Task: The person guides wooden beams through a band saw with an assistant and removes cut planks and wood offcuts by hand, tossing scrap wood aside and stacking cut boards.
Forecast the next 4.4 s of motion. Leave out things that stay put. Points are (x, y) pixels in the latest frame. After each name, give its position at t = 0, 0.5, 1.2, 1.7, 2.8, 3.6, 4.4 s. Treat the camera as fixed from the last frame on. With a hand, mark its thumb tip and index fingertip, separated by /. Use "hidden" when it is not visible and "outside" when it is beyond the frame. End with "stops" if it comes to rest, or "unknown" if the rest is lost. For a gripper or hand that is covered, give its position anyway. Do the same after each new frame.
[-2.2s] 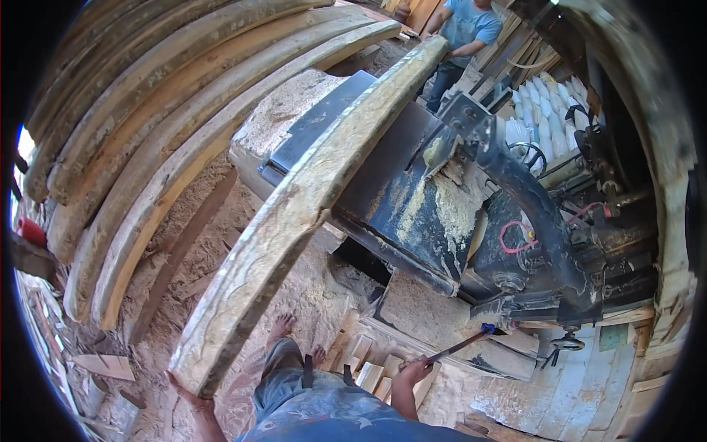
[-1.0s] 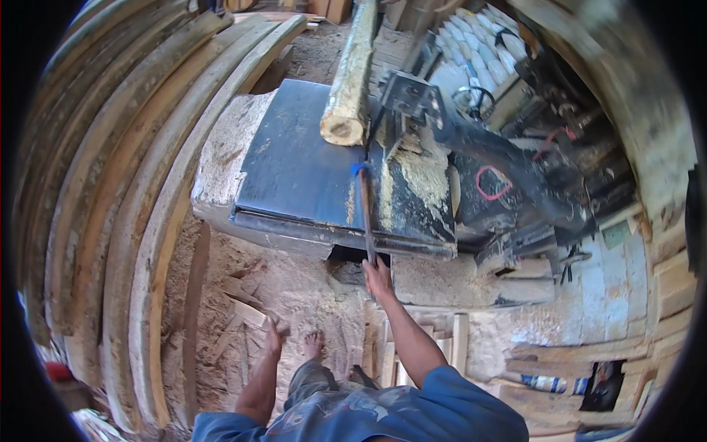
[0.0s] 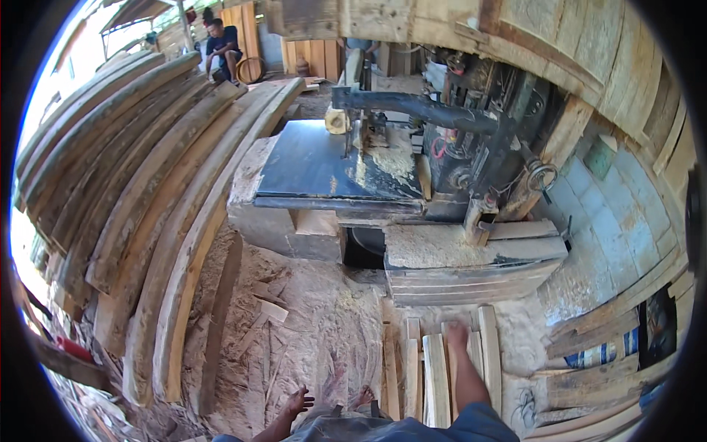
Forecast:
long rough wooden beam: (345, 94) (345, 94) (345, 94) (345, 94) (345, 94) (336, 156) (329, 173)
left hand: (303, 386)/(307, 391) (280, 410)/(285, 412) (276, 421)/(283, 423) (251, 331)/(257, 336) (292, 218)/(298, 227) (301, 223)/(308, 231) (291, 269)/(307, 276)
right hand: (449, 325)/(454, 321) outside (361, 419)/(363, 417) (356, 356)/(358, 355) (395, 92)/(396, 95) (389, 97)/(391, 93) (344, 272)/(329, 280)

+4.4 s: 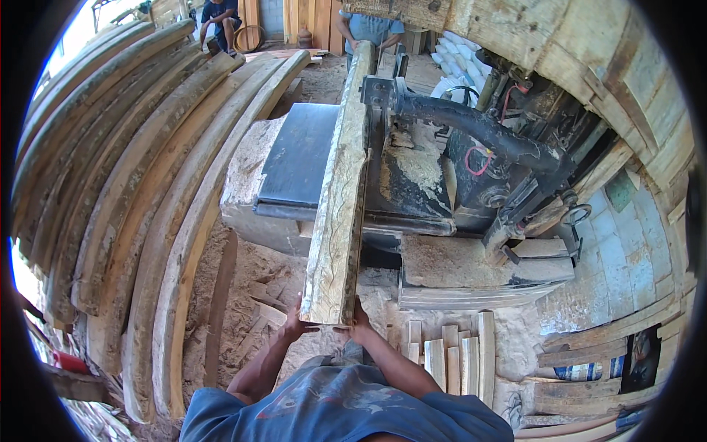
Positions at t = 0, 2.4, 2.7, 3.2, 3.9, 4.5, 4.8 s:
long rough wooden beam: (345, 177) outside outside hidden hidden outside outside
thin wooden offcut slab: hidden hidden hidden hidden outside outside (418, 407)
left hand: (299, 296)/(316, 299) outside outside outside outside outside outside
right hand: (359, 296)/(340, 303) outside outside outside outside outside outside

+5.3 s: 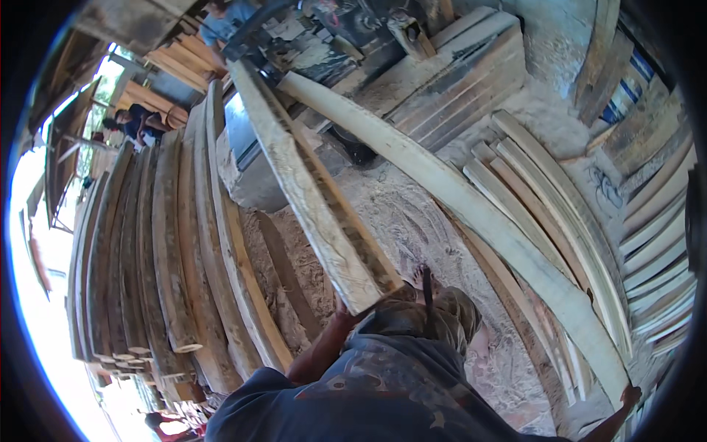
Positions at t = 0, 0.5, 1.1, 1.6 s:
long rough wooden beam: (304, 182) (248, 129) (248, 129) hidden
thin wooden offcut slab: (470, 204) (435, 218) (353, 297) outside
left hand: (331, 281)/(356, 273) (420, 219)/(432, 216) outside unknown
right hand: (620, 380)/(620, 383) (598, 404)/(604, 395) (527, 318)/(526, 311) outside

